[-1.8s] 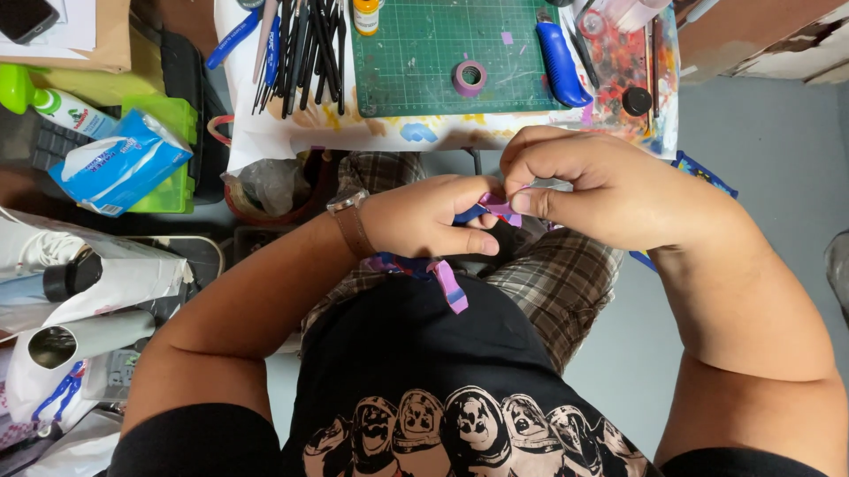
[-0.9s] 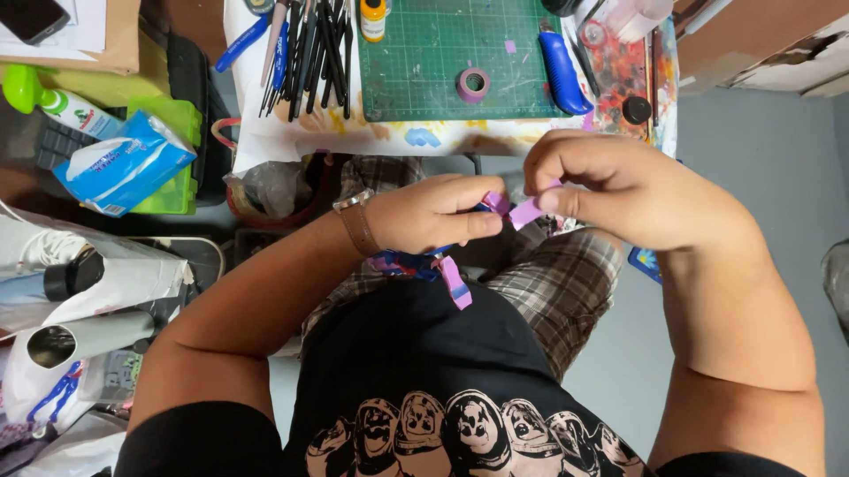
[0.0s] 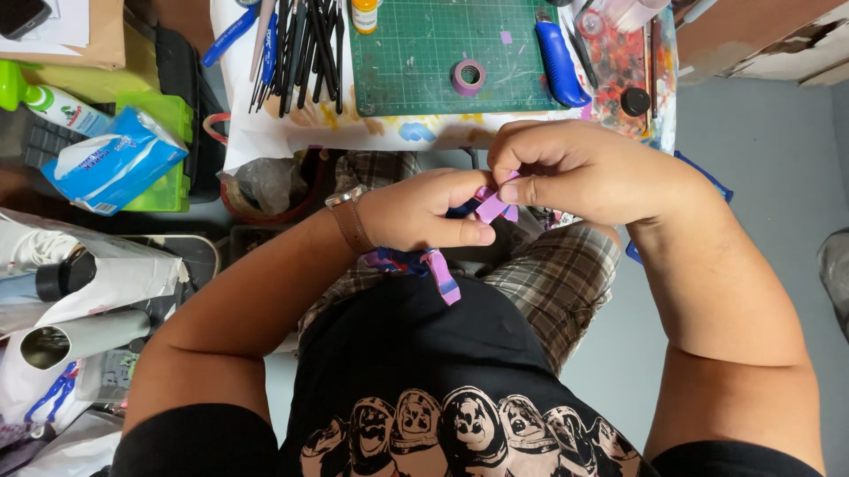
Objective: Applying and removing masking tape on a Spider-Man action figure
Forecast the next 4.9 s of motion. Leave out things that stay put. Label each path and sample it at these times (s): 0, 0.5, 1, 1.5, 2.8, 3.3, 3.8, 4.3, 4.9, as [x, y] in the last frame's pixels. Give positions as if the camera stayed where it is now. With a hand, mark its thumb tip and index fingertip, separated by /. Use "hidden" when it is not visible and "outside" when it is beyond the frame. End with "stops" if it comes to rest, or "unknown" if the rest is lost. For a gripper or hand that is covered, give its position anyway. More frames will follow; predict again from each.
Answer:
Spider-Man action figure: [413, 260] [412, 259] [412, 259] [411, 259] [410, 270] [414, 277] stops
purple tape strip: [495, 204] [493, 200] [494, 200] [494, 200] [490, 214] [493, 224] [494, 226] [493, 228] [493, 217]
left hand: [490, 233]/[468, 219] [492, 222]/[473, 215] [491, 222]/[477, 219] [490, 219]/[470, 220] [489, 235]/[472, 232] [489, 246]/[459, 238] [489, 247]/[467, 241] [490, 246]/[463, 240] [489, 245]/[473, 243]
right hand: [506, 192]/[506, 194] [500, 190]/[503, 192] [500, 195]/[504, 196] [499, 194]/[505, 196] [505, 208]/[503, 208] [511, 216]/[505, 221] [507, 219]/[502, 222] [510, 221]/[505, 222] [493, 240]/[507, 187]

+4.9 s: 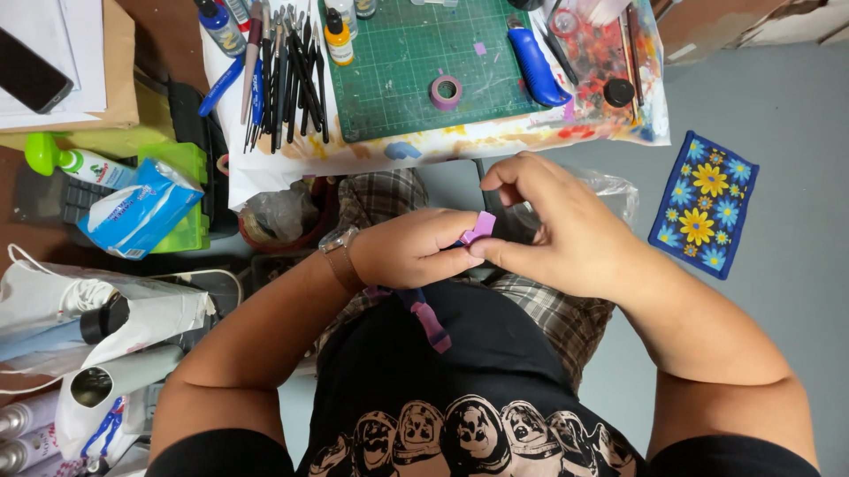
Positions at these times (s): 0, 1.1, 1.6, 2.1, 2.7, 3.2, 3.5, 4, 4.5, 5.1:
Spider-Man action figure: [411, 294] [436, 266] [322, 187] [298, 186] [319, 191] [334, 167] [354, 117] [395, 88] [405, 93] [395, 96]
purple tape strip: [480, 227] [569, 374] [647, 346] [598, 303] [590, 304] [577, 264] [589, 283] [553, 283] stops
left hand: [479, 254]/[464, 253] [551, 354]/[516, 360] [606, 321]/[584, 296] [613, 326]/[590, 290] [603, 307]/[602, 285] [597, 303]/[575, 269] [577, 281]/[549, 261] [533, 259]/[515, 253] [509, 251]/[506, 256] [492, 242]/[499, 250]
right hand: [480, 249]/[487, 196] [650, 253]/[658, 230] [664, 343]/[649, 320] [618, 308]/[598, 287] [596, 309]/[585, 245] [564, 276]/[606, 201] [606, 254]/[602, 231] [563, 268]/[565, 259] [564, 268]/[559, 264] [559, 270]/[557, 266]

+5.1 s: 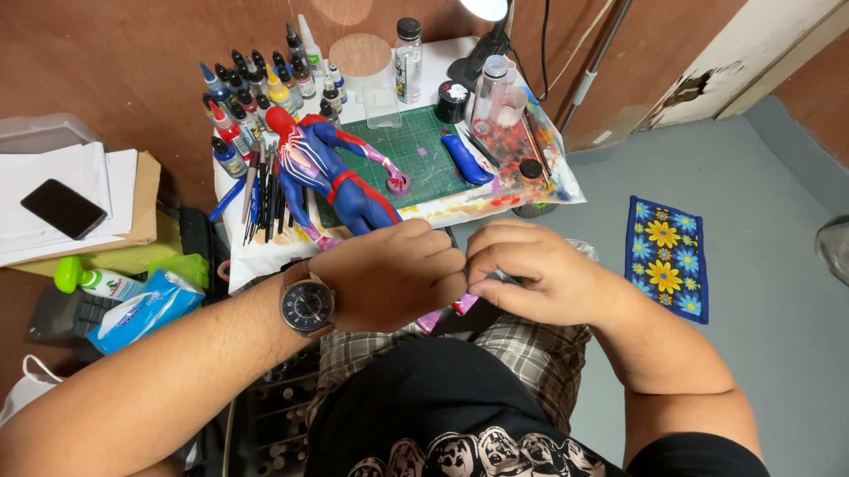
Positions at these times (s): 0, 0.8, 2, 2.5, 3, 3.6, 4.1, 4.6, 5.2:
Spider-Man action figure: [345, 188] [340, 202] [340, 205] [339, 207] [341, 209] [341, 219] [331, 232] [332, 239] [399, 284]
purple tape strip: [467, 301] [459, 292] [457, 292] [455, 294] [454, 302] [453, 294] [459, 279] [451, 275] [440, 269]
left hand: [430, 281]/[435, 285] [429, 279]/[429, 283] [427, 274]/[424, 283] [425, 288]/[427, 288] [430, 293]/[429, 290] [434, 291]/[436, 287] [450, 287]/[477, 238] [450, 280]/[453, 255] [432, 278]/[453, 262]
right hand: [470, 287]/[471, 286] [470, 280]/[469, 283] [466, 275]/[465, 277] [462, 278]/[462, 279] [460, 279]/[462, 269] [463, 299]/[463, 287] [463, 287]/[467, 273] [457, 276]/[459, 260] [458, 272]/[456, 258]

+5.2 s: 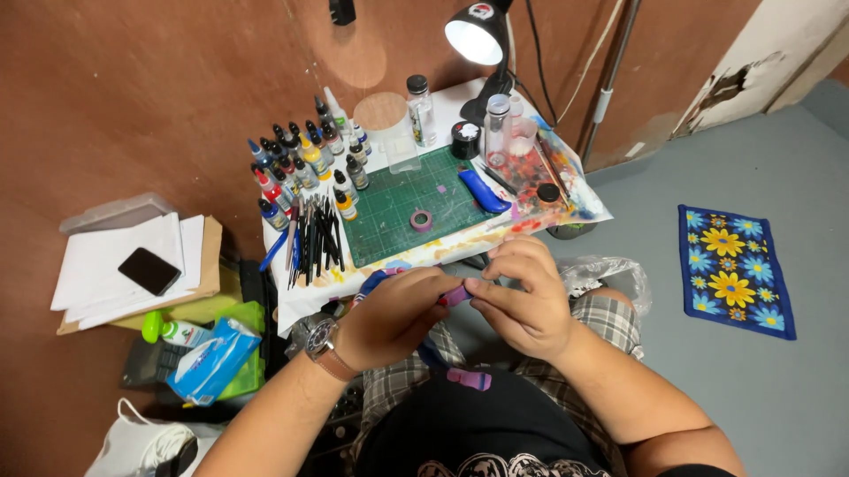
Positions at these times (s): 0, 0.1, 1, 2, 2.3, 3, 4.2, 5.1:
Spider-Man action figure: [411, 311] [411, 322] [367, 351] [376, 368] [380, 367] [391, 364] stops
purple masking tape roll: [421, 220] [421, 220] [421, 220] [421, 220] [421, 220] [421, 220] [423, 237] [406, 224]
purple tape strip: hidden hidden hidden hidden hidden hidden [443, 235] [460, 260]
left hand: [449, 304]/[468, 288] [448, 306]/[465, 298] [450, 315]/[446, 317] [442, 332]/[435, 331] [454, 326]/[444, 327] [437, 256]/[434, 248] [425, 235]/[414, 237] [419, 230]/[402, 225]
right hand: [472, 297]/[469, 284] [471, 298]/[467, 279] [444, 226]/[434, 217] [442, 226]/[428, 218] [443, 227]/[429, 217] [456, 213]/[437, 205] [458, 225]/[460, 200] [464, 260]/[457, 254]

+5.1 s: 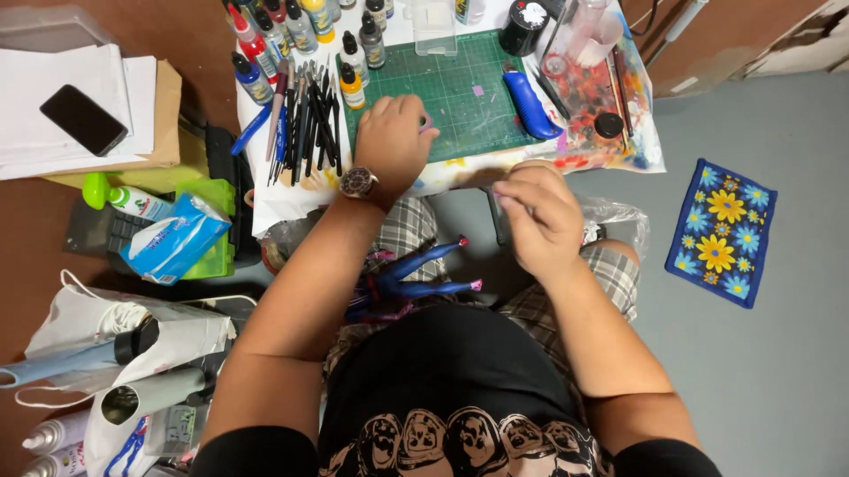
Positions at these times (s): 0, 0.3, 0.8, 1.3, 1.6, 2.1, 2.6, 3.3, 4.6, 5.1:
Spider-Man action figure: [382, 285] [395, 279] [384, 273] [414, 276] [425, 264] [427, 262] [456, 285] [458, 288] [465, 279] [466, 276]
purple tape strip: [497, 193] [559, 213] [546, 229] [549, 247] [538, 227] [546, 196] [510, 238] [506, 233] [504, 222] [508, 221]
left hand: [436, 134]/[418, 123] [458, 254]/[450, 232] [442, 250]/[433, 242] [425, 236]/[441, 227] [427, 210]/[446, 210] [431, 204]/[456, 191] [483, 241]/[490, 216] [499, 229]/[491, 219] [510, 243]/[492, 198] [507, 240]/[493, 199]
right hand: [503, 193]/[496, 185] [557, 218]/[563, 197] [550, 232]/[551, 229] [549, 243]/[557, 226] [550, 225]/[560, 215] [554, 199]/[572, 183] [523, 246]/[541, 240] [521, 234]/[537, 227] [487, 220]/[502, 227] [483, 219]/[501, 228]

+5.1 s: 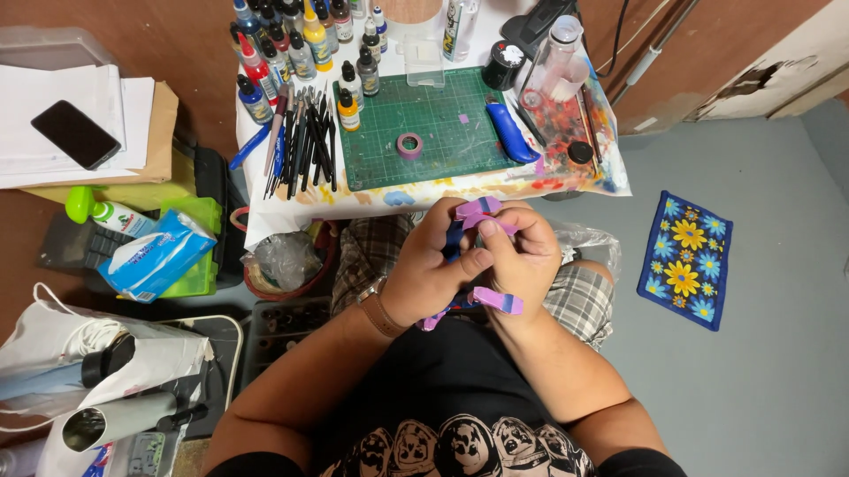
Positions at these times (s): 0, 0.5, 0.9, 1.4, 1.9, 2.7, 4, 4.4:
purple tape strip: [494, 227] [493, 226] [494, 227] [494, 228] [499, 233] [488, 231] [476, 222] [476, 223]
left hand: [493, 244]/[480, 209] [493, 248]/[480, 207] [492, 250]/[480, 212] [490, 253]/[480, 220] [478, 238]/[484, 231] [465, 217]/[466, 244] [463, 210]/[471, 229] [464, 212]/[471, 232]

